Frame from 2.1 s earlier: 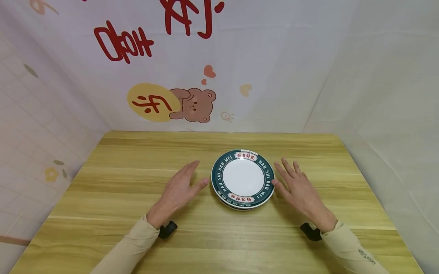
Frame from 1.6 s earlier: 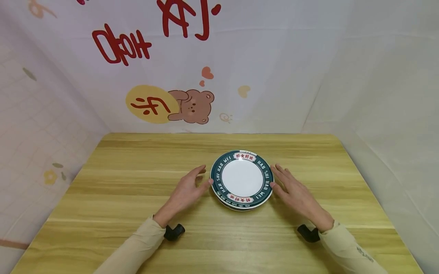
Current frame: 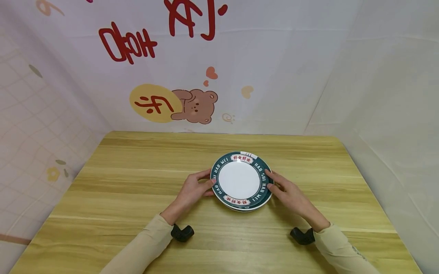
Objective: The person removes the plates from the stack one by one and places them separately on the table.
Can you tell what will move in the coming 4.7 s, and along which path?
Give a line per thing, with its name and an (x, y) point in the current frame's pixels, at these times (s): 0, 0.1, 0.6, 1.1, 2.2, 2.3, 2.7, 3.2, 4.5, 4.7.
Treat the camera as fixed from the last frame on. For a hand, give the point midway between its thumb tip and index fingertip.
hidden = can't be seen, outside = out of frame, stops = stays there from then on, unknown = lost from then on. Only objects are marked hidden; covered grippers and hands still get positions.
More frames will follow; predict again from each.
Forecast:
small white plate with lettered teal rim: (239, 180) (237, 180) (237, 181) (230, 180) (205, 167) (203, 166) (194, 163) (184, 165) (183, 172) (183, 172)
left hand: (215, 176) (215, 176) (213, 177) (205, 175) (178, 167) (176, 167) (166, 165) (158, 167) (155, 170) (163, 169)

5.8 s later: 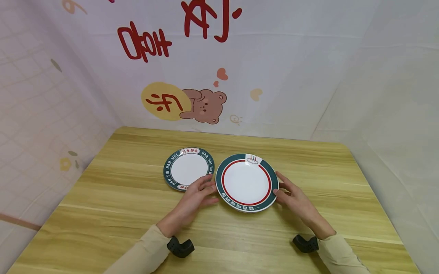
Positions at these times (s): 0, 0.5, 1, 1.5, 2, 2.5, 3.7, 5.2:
teal-rimmed plate with red ring: (247, 183) (247, 183) (245, 183) (243, 184) (242, 184) (237, 182) (165, 165) (138, 162)
left hand: (214, 182) (214, 181) (214, 181) (215, 182) (214, 183) (207, 179) (135, 171) (111, 175)

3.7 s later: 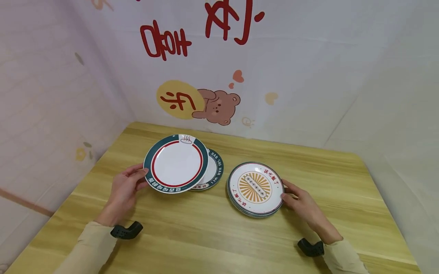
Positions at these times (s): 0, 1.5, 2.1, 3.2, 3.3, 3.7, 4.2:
teal-rimmed plate with red ring: (176, 163) (149, 158) stops
left hand: (147, 167) (122, 169) (136, 164) (225, 185) (226, 185) stops

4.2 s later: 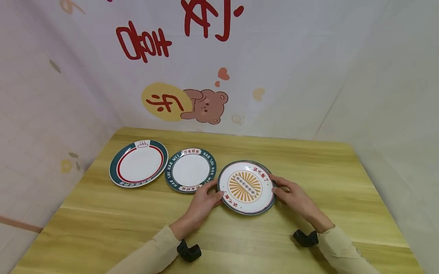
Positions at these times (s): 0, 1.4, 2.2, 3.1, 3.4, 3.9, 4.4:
white plate with orange sunburst: (245, 187) (239, 195) (209, 198) (181, 202) (172, 204) (155, 207) (139, 214)
left hand: (221, 186) (212, 189) (179, 193) (152, 197) (144, 199) (130, 201) (114, 204)

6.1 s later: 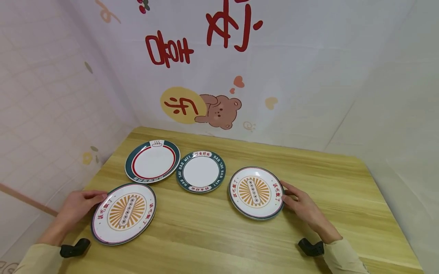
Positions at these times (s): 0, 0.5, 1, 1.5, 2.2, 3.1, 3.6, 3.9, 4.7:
white plate with orange sunburst: (255, 192) (255, 192) (255, 192) (255, 192) (255, 192) (252, 197) (251, 199) (250, 199) (236, 211)
left hand: (104, 194) (117, 182) (151, 179) (186, 184) (220, 190) (225, 187) (228, 195) (225, 196) (209, 198)

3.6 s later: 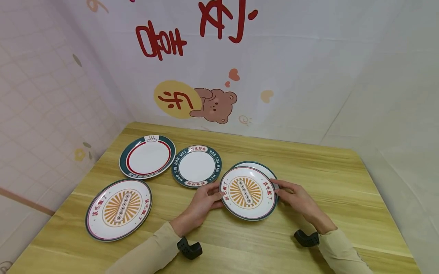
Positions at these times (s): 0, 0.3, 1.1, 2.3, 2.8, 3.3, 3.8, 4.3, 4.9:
white plate with orange sunburst: (247, 193) (246, 193) (232, 206) (203, 217) (194, 219) (191, 222) stops
left hand: (224, 189) (222, 190) (205, 193) (182, 196) (175, 196) (174, 197) (174, 197) (203, 186) (224, 183)

